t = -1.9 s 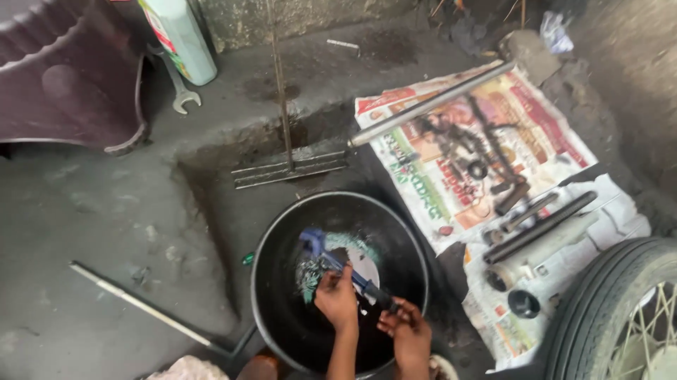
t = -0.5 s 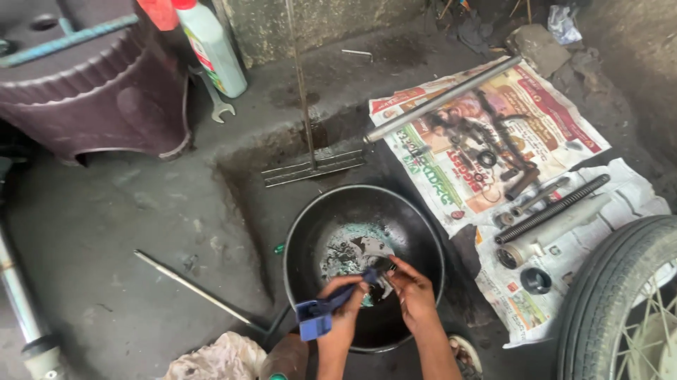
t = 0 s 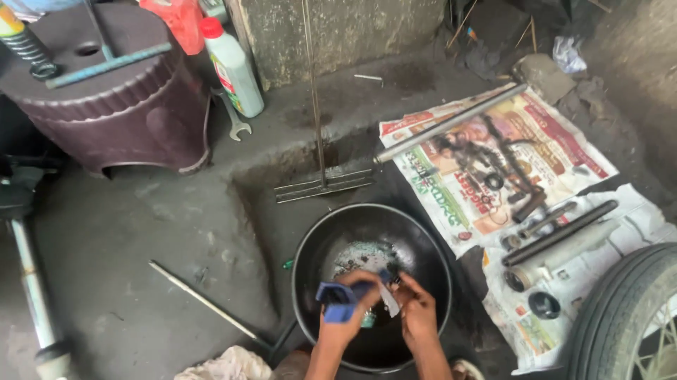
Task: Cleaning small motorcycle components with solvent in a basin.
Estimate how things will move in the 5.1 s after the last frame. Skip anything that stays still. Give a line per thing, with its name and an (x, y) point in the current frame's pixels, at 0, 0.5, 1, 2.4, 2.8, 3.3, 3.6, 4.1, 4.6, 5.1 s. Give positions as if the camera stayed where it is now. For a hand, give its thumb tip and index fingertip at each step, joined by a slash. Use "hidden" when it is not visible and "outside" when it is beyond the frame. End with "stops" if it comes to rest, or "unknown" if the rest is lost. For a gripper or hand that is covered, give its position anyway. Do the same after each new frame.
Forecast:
blue plastic brush: (354, 292) (363, 290) (345, 308) (354, 292) (352, 298) (334, 293) (346, 277) (343, 269) (340, 299) (337, 285)
small black coil spring: (394, 274) (397, 284) (398, 280) (395, 268) (403, 270) (399, 267) (401, 264) (407, 268) (403, 268) (402, 260)
left hand: (379, 286)/(377, 281) (381, 286)/(378, 281) (357, 307)/(357, 297) (375, 284)/(375, 276) (363, 302)/(353, 295) (360, 283)/(356, 280) (371, 280)/(370, 278) (374, 275)/(373, 272) (361, 298)/(357, 291) (369, 272)/(363, 271)
right hand: (395, 284)/(395, 266) (402, 281)/(398, 277) (406, 287)/(401, 274) (409, 272)/(402, 262) (403, 274)/(403, 262) (401, 278)/(401, 263) (403, 276)/(404, 261) (408, 275)/(408, 260) (413, 275)/(411, 264) (402, 272)/(404, 255)

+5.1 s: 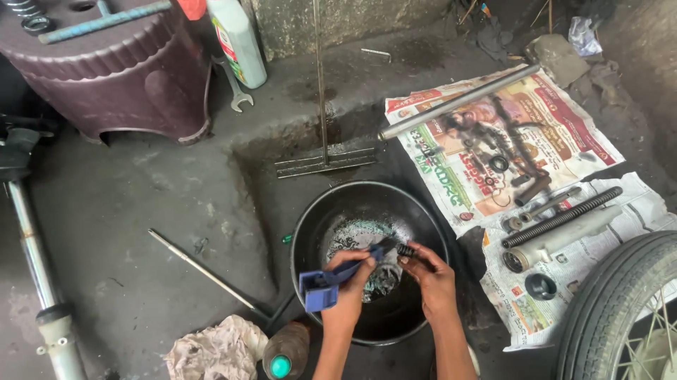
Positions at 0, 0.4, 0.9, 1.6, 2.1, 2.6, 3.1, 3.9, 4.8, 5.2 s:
blue plastic brush: (341, 274) (354, 259) (348, 277) (362, 284) (351, 284) (348, 282) (357, 268) (345, 289) stops
small black coil spring: (406, 251) (410, 246) (417, 250) (414, 253) (409, 256) (408, 260) (392, 265) (371, 262) (366, 251) (368, 256)
clear plastic solvent bottle with green cap: (286, 351) (286, 351) (286, 351) (286, 351) (286, 351) (286, 351) (286, 351) (226, 195) (226, 137) (237, 148)
left hand: (373, 263)/(367, 261) (382, 256)/(378, 254) (366, 272)/(362, 266) (395, 276)/(391, 271) (377, 274)/(378, 269) (368, 274)/(356, 269) (295, 361)/(314, 354) (307, 236)/(214, 193) (322, 199)/(200, 87) (324, 192)/(188, 72)
right hand: (406, 263)/(408, 246) (414, 260)/(415, 242) (419, 258)/(420, 244) (425, 253)/(419, 247) (421, 257)/(415, 252) (414, 260)/(411, 254) (383, 271)/(380, 260) (365, 273)/(360, 254) (357, 260)/(365, 249) (355, 264)/(360, 244)

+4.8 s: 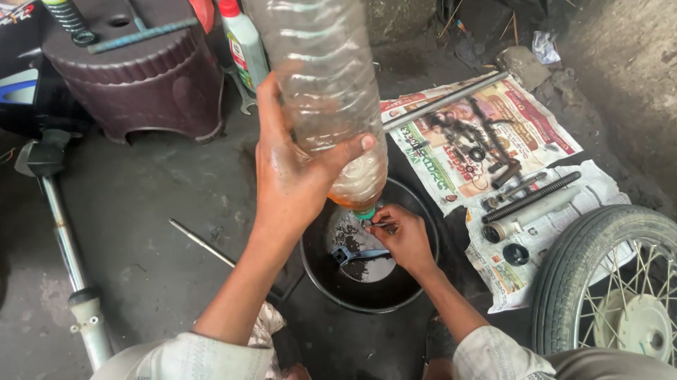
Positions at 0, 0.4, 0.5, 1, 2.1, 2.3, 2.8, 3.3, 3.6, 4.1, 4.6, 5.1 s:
clear plastic solvent bottle with green cap: (326, 95) (336, 100) (337, 101) (343, 99) (351, 102) (349, 102) (344, 98) (333, 104) (335, 109) (336, 105) (332, 102) (314, 103)
left hand: (370, 143)/(299, 71) (373, 137)/(298, 60) (373, 138)/(298, 61) (377, 138)/(301, 66) (384, 141)/(312, 65) (381, 139)/(309, 68) (378, 139)/(302, 57) (377, 130)/(297, 54) (380, 133)/(299, 48) (381, 133)/(303, 52) (377, 116)/(291, 33) (364, 109)/(272, 33)
right hand: (370, 230)/(376, 221) (368, 233)/(372, 216) (368, 233)/(372, 215) (369, 233)/(369, 216) (365, 233)/(368, 211) (365, 233)/(368, 215) (368, 231)/(370, 216) (381, 218)/(373, 209) (381, 221)/(372, 208) (380, 220)/(372, 204) (376, 221)/(372, 204) (371, 223)/(373, 207)

